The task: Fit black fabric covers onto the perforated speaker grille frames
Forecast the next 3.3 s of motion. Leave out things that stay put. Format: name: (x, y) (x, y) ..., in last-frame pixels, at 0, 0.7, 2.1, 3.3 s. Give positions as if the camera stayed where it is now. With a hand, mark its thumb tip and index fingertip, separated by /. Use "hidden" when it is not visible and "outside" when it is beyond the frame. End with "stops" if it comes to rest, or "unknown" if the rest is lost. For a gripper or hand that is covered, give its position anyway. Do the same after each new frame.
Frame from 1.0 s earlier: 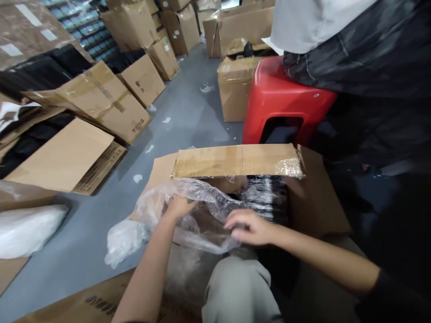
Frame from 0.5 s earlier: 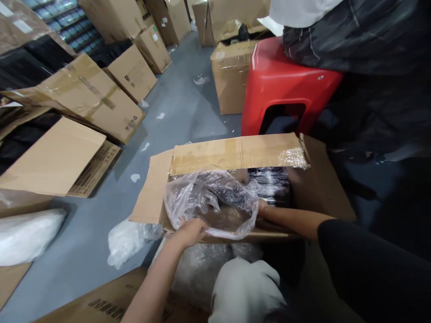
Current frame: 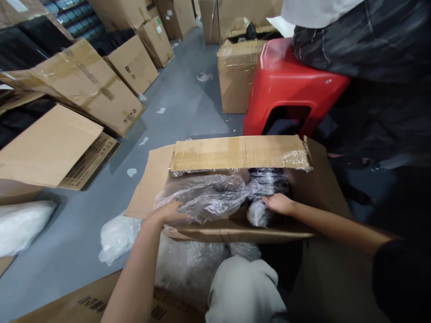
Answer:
crumpled clear plastic bag: (209, 197) (207, 201) (212, 199) (226, 201)
left hand: (188, 214)/(186, 207) (236, 203)/(240, 196) (230, 218)/(232, 202) (233, 211)/(235, 212)
right hand: (268, 203)/(266, 203) (254, 200)/(255, 202) (251, 213)/(254, 218) (263, 201)/(267, 207)

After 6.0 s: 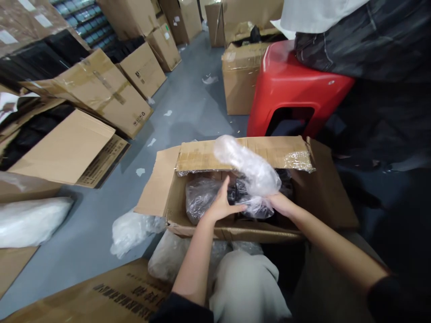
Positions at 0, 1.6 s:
crumpled clear plastic bag: (239, 179) (238, 196)
left hand: (245, 206)/(233, 179) (245, 221)/(249, 222)
right hand: (258, 192)/(251, 189) (269, 213)/(263, 207)

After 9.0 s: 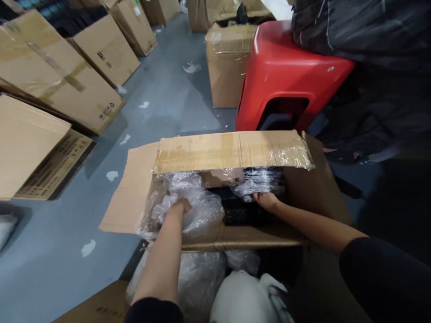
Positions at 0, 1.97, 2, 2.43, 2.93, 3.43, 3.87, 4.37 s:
crumpled clear plastic bag: (185, 206) (176, 207) stops
clear plastic wrap sheet: (255, 186) (247, 199) (247, 199) (246, 190) (243, 196) (239, 195) (276, 187) (229, 183)
left hand: (199, 201)/(194, 200) (227, 200)/(226, 199) (226, 200)/(225, 199) (219, 189)/(218, 195) (211, 192)/(212, 197) (202, 179)/(200, 196) (193, 186)/(174, 169) (237, 184)/(236, 182)
right hand: (261, 199)/(258, 197) (260, 191)/(261, 186) (260, 191)/(261, 187) (264, 192)/(259, 187) (269, 197)/(275, 204) (290, 189)/(286, 191) (382, 141)/(351, 142) (281, 174)/(271, 158)

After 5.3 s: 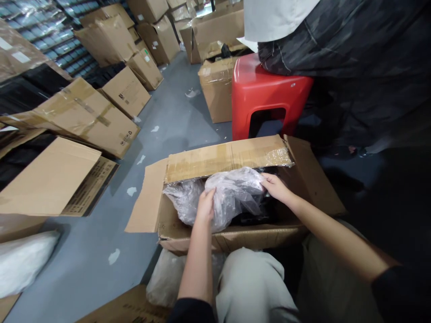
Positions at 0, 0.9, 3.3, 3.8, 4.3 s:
clear plastic wrap sheet: (234, 191) (232, 191) (154, 210) (156, 212) (158, 215)
left hand: (217, 188)/(217, 187) (238, 186)/(238, 184) (152, 216)/(134, 214) unknown
right hand: (257, 183)/(260, 190) (257, 200)/(250, 189) (227, 195)/(225, 199) (258, 212)/(263, 206) (245, 206)/(244, 207)

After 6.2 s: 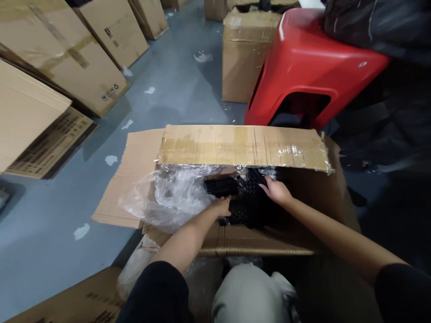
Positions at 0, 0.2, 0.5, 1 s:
left hand: (231, 215)/(231, 197) (226, 207)/(230, 202) (221, 193)/(221, 193) (228, 191)/(228, 191)
right hand: (260, 185)/(264, 180) (262, 185)/(263, 181) (261, 193)/(257, 186) (248, 201)/(246, 192)

